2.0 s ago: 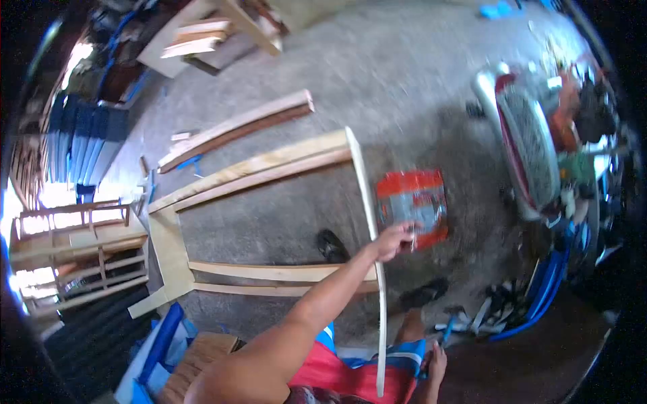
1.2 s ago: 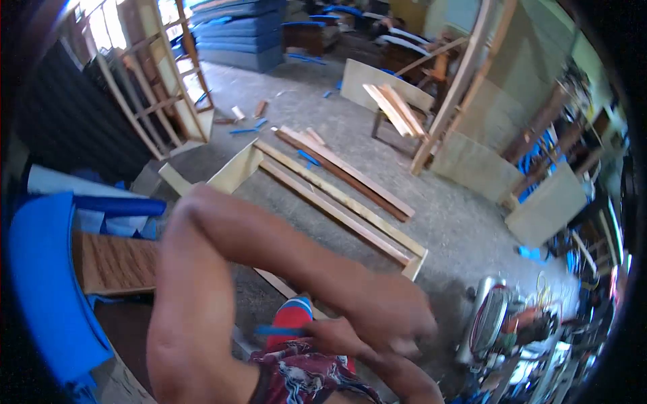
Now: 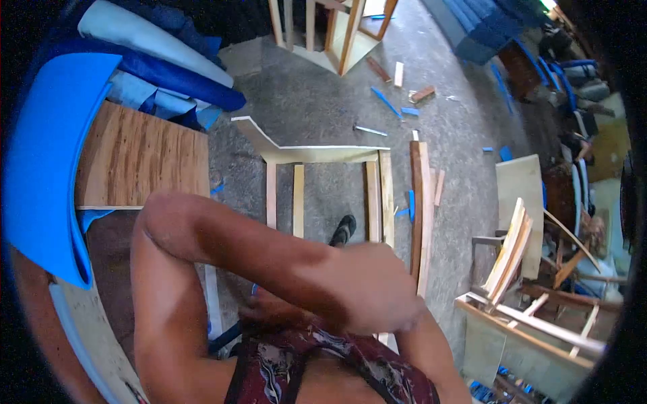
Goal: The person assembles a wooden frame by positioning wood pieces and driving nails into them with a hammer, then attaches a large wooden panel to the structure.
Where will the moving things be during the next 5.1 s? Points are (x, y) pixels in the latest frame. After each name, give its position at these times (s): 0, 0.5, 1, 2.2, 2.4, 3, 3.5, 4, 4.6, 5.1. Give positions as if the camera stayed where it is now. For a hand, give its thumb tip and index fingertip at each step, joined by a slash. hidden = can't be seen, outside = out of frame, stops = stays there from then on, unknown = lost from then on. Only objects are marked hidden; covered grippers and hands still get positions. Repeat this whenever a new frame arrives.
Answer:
claw hammer with blue and black handle: (227, 336) (335, 220) (393, 193) (321, 145) (303, 123) (304, 130) (318, 113) (316, 137) (297, 135) (296, 134)
long pale yellow wooden slat: (298, 207) (298, 207) (300, 188) (288, 256) (291, 242) (294, 251) (297, 239) (294, 232) (290, 246) (277, 253)
left hand: (387, 318)/(379, 304) (316, 128)/(314, 135) (308, 175)/(293, 178) (291, 156)/(281, 158) (287, 149)/(286, 160) (287, 145)/(281, 154) (288, 147)/(285, 156) (286, 146)/(283, 154) (292, 150)/(290, 156) (285, 144)/(285, 149)
right hand: (258, 335)/(256, 321) (357, 224)/(358, 223) (390, 199)/(394, 203) (324, 148)/(329, 152) (305, 126)/(310, 131) (312, 127)/(319, 129) (322, 113)/(329, 113) (302, 135)/(309, 141) (297, 132)/(305, 139) (297, 131)/(305, 137)

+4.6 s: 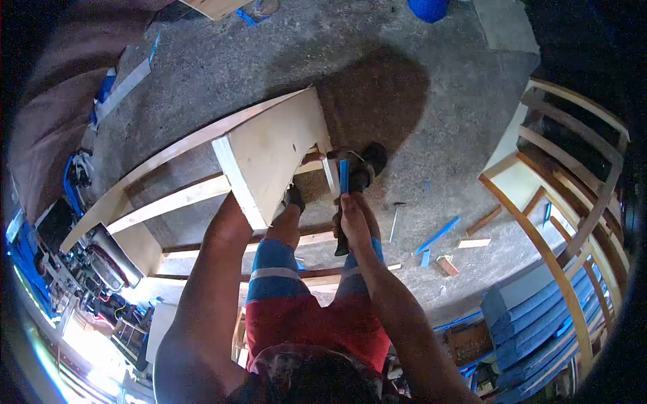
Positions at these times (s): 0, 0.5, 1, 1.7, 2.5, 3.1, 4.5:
claw hammer with blue and black handle: (344, 189) (349, 184) (343, 185) (387, 185) (385, 199) (384, 196) (307, 206)
long pale yellow wooden slat: (184, 197) (164, 203) (148, 210) (165, 214) (175, 208) (163, 207) (305, 184)
left hand: (321, 163)/(314, 153) (330, 151)/(324, 143) (310, 158)/(310, 153) (321, 161)/(307, 160) (326, 167)/(313, 160) (330, 167)/(328, 153) (326, 175)/(322, 150)
right hand: (348, 194)/(337, 206) (351, 192)/(343, 203) (340, 201)/(334, 202) (390, 213)/(390, 219) (379, 207)/(380, 204) (379, 220)/(379, 216) (303, 215)/(301, 218)

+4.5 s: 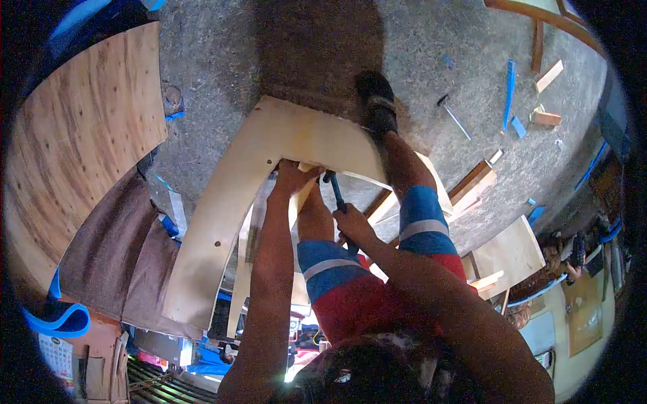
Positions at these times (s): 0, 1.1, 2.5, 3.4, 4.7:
claw hammer with blue and black handle: (338, 199) (359, 212) (344, 176) (346, 161) (379, 137)
left hand: (321, 168)/(304, 147) (342, 111)/(341, 110) (314, 143)/(314, 141) (310, 149)/(308, 146) (330, 200)/(325, 200)
right hand: (337, 212)/(342, 211) (358, 230)/(357, 235) (346, 200)/(346, 193) (352, 170)/(347, 193) (390, 150)/(375, 173)

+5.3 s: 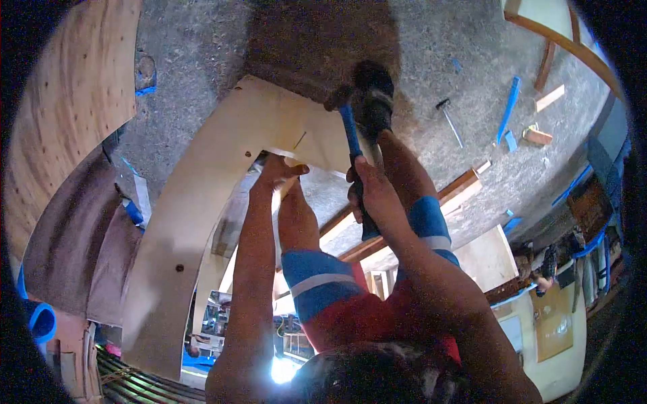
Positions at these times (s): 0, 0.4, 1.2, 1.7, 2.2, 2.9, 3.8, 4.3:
claw hammer with blue and black handle: (354, 148) (336, 165) (329, 163) (324, 165) (323, 162) (325, 164) (326, 172) (354, 182)
long pale yellow wooden slat: (283, 190) (223, 274) (277, 196) (279, 194) (269, 198) hidden (202, 296) (218, 279)
left hand: (307, 172)/(298, 145) (297, 161)/(280, 146) (302, 161)/(291, 144) (309, 165)/(289, 135) (301, 161)/(285, 137) (303, 162)/(282, 133) (277, 181)/(255, 161) (296, 176)/(275, 158)
right hand: (361, 158)/(351, 184) (342, 171)/(338, 195) (337, 170)/(331, 193) (331, 170)/(327, 191) (329, 170)/(327, 190) (330, 170)/(328, 190) (334, 175)/(332, 193) (345, 146)/(339, 166)

